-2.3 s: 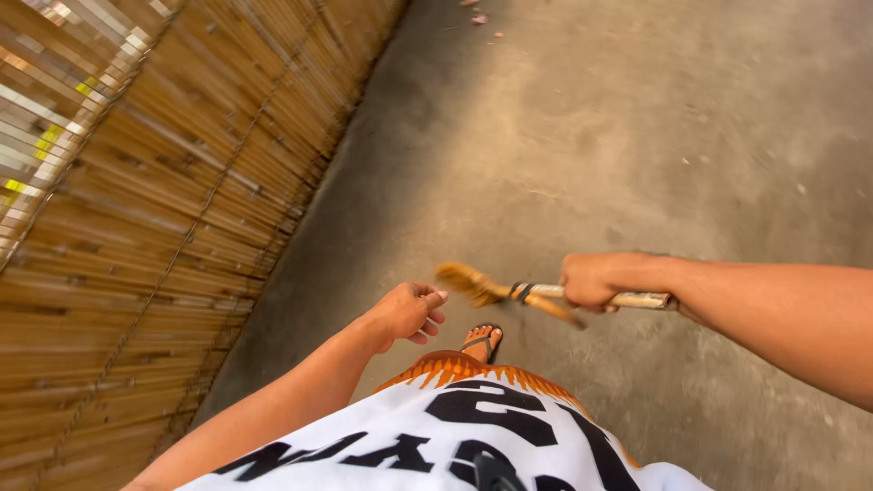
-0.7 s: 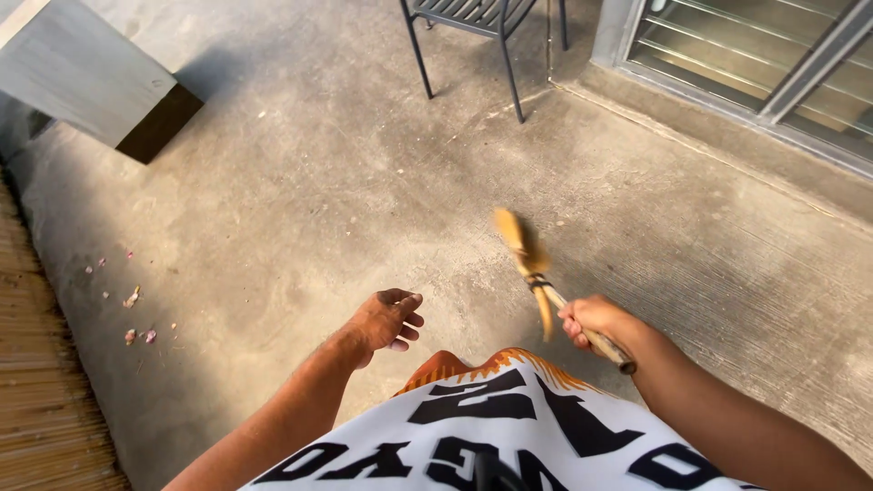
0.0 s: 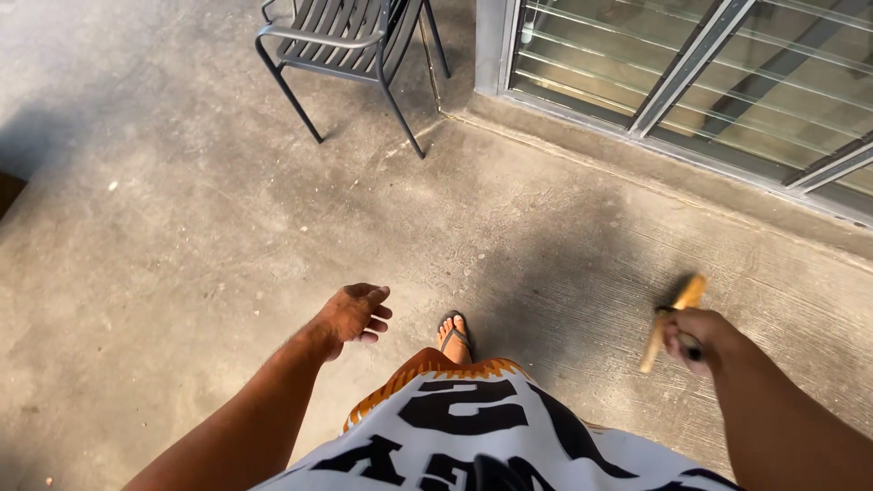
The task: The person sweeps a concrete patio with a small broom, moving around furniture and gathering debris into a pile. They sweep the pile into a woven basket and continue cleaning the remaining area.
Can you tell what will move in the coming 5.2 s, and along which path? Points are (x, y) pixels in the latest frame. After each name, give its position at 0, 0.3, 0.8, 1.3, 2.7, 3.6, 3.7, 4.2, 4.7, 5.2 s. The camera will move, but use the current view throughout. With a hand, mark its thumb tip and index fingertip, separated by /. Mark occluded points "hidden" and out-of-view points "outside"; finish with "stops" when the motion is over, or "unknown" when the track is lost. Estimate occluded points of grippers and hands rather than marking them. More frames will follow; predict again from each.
small straw broom with wooden handle: (667, 315) (539, 232) (771, 226) (755, 190) (651, 136) (502, 97) (510, 85) (570, 89) (577, 60) (465, 33)
left hand: (385, 287)/(387, 297) (415, 209)/(416, 224) (503, 123)/(495, 142) (596, 92)/(581, 114) (473, 75)/(471, 96) (400, 67)/(401, 89) (390, 68)/(394, 91) (383, 69)/(388, 91) (397, 46)/(400, 70) (397, 34)/(399, 60)
right hand: (662, 318)/(659, 328) (570, 264)/(574, 274) (782, 272)/(774, 265) (810, 236)/(800, 239) (690, 145)/(695, 153) (539, 115)/(545, 120) (553, 105)/(560, 110) (614, 101)/(627, 98) (617, 70)/(629, 76) (493, 47)/(497, 53)

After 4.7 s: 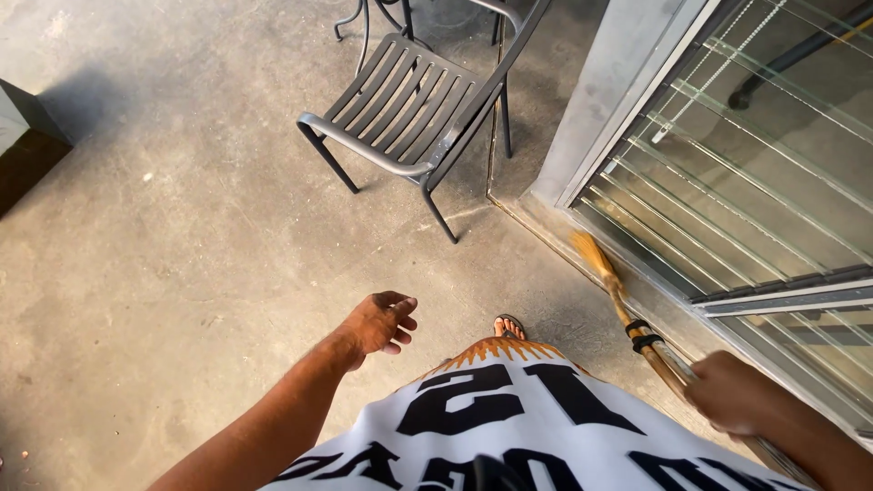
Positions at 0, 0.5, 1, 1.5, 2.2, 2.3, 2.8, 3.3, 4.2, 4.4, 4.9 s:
small straw broom with wooden handle: (641, 336) (514, 242) (536, 227) (536, 247) (513, 232) (513, 227) (519, 238) (439, 310) (220, 298) (134, 291) (179, 299)
left hand: (411, 298)/(413, 307) (412, 296)/(411, 306) (423, 294)/(421, 304) (438, 287)/(434, 297) (433, 298)/(430, 309) (427, 300)/(424, 310) (408, 317)/(408, 326) (323, 371)/(333, 374) (119, 445)/(148, 446) (108, 406)/(134, 413) (83, 420)/(116, 424)
right hand: (688, 390)/(702, 400) (543, 274)/(546, 278) (560, 260)/(566, 258) (571, 282)/(575, 291) (548, 261)/(552, 267) (565, 262)/(552, 257) (567, 252)/(576, 262) (446, 327)/(445, 333) (233, 308)/(228, 310) (176, 272)/(176, 277) (182, 299)/(180, 301)

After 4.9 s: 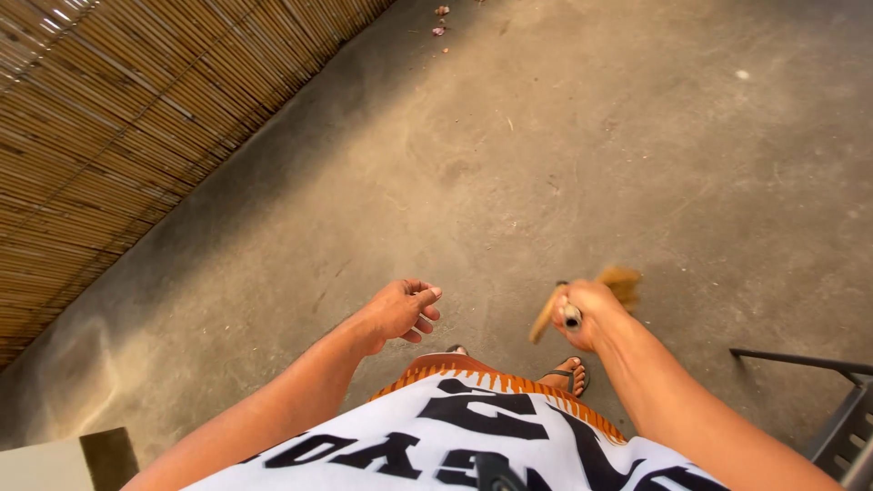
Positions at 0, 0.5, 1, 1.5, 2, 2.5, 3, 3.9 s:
small straw broom with wooden handle: (565, 288) (515, 229) (436, 153) (625, 214) (746, 213) outside outside outside
left hand: (437, 290)/(436, 297) (394, 252)/(398, 262) (349, 204)/(354, 217) (431, 171)/(433, 186) (663, 146)/(645, 161) outside outside outside
right hand: (565, 288)/(562, 292) (526, 269)/(514, 268) (448, 166)/(450, 167) (635, 273)/(629, 275) (752, 252)/(746, 257) outside outside outside

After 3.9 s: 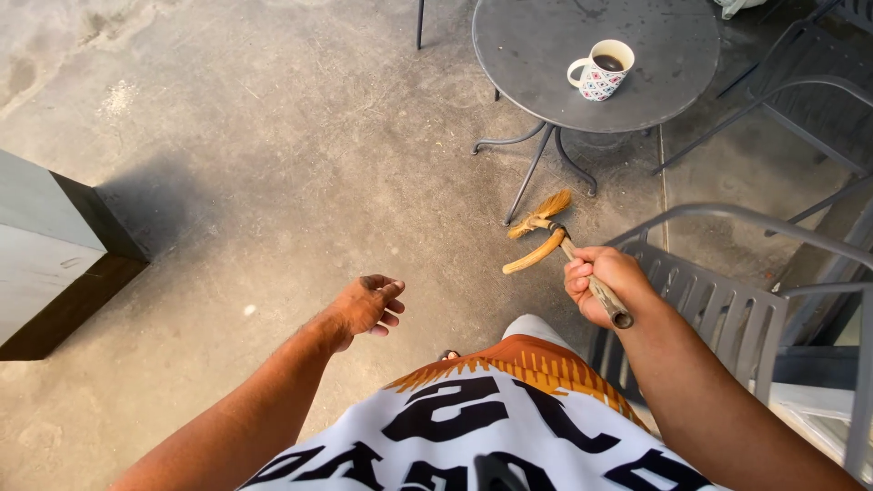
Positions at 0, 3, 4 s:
small straw broom with wooden handle: (558, 230) (832, 253) (800, 194)
left hand: (399, 282)/(399, 290) (598, 144)/(578, 161) (604, 135)/(583, 154)
right hand: (578, 250)/(580, 257) (841, 252)/(845, 254) (847, 222)/(850, 227)

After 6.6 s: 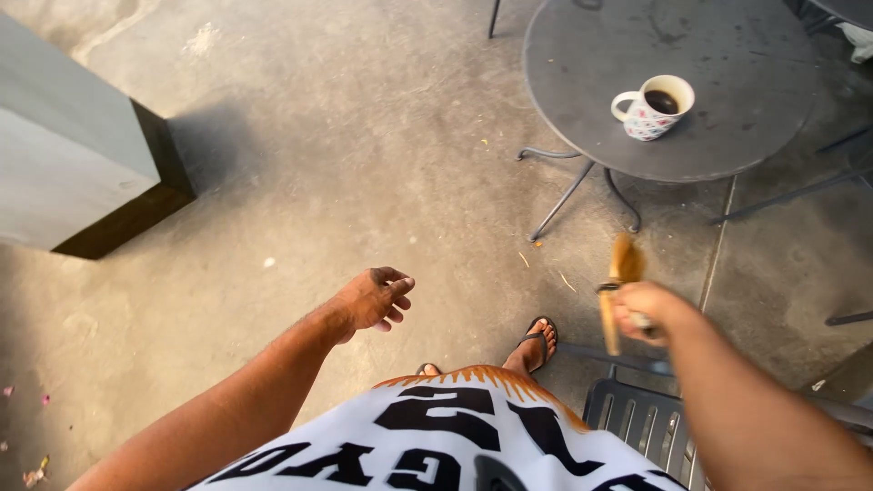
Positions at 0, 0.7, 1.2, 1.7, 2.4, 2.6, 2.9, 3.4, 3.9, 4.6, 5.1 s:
small straw broom with wooden handle: (611, 289) (475, 291) (400, 212) (418, 123) (383, 108) (347, 136) (417, 99) (240, 247) (180, 255) (43, 253) outside
left hand: (410, 279)/(409, 285) (305, 363)/(313, 365) (261, 342)/(272, 347) (266, 260)/(275, 275) (248, 254)/(262, 273) (259, 229)/(271, 248) (238, 235)/(252, 252) (188, 313)/(209, 324) (63, 465)/(95, 463) outside outside
right hand: (615, 303)/(611, 308) (485, 316)/(485, 327) (440, 230)/(443, 235) (441, 115)/(439, 121) (406, 105)/(411, 114) (396, 119)/(393, 127) (441, 112)/(442, 120) (265, 241)/(267, 243) (195, 262)/(196, 267) (71, 233)/(71, 238) outside

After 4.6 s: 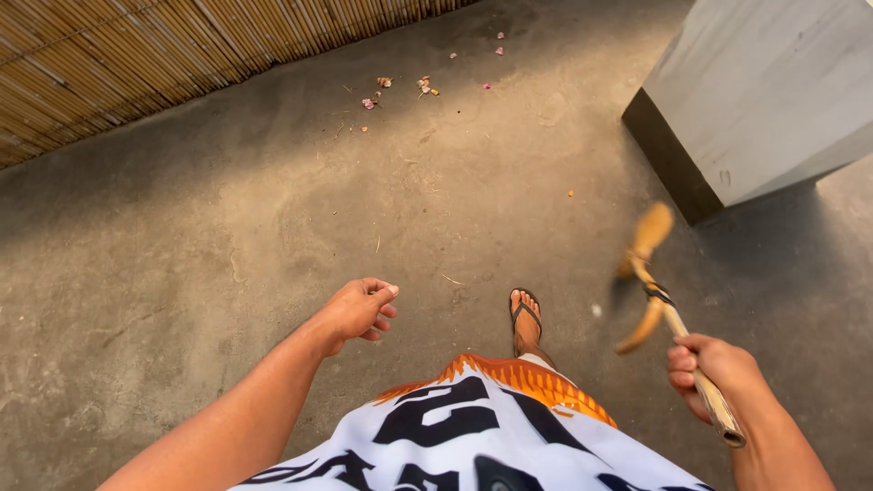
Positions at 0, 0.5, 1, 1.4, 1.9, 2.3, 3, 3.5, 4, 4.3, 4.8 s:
small straw broom with wooden handle: (657, 295) (616, 159) (676, 121) (651, 107) (687, 168) (581, 38) (538, 212) (561, 348) (573, 327) (496, 121) (446, 185)
left hand: (393, 288)/(393, 294) (446, 194)/(441, 210) (455, 203)/(451, 221) (476, 187)/(472, 204) (494, 203)/(489, 221) (486, 226)/(480, 242) (570, 401)/(559, 400) (624, 472)/(611, 463) (610, 401)/(603, 401) (584, 336)/(579, 345) (517, 288)/(518, 300)
right hand: (684, 338)/(677, 337) (623, 142)/(619, 145) (698, 162)/(694, 152) (697, 141)/(685, 143) (692, 154)/(692, 151) (604, 57)/(605, 59) (573, 197)/(592, 205) (581, 309)/(594, 306) (565, 276)/(576, 270) (505, 90)/(516, 95) (482, 159)/(492, 166)

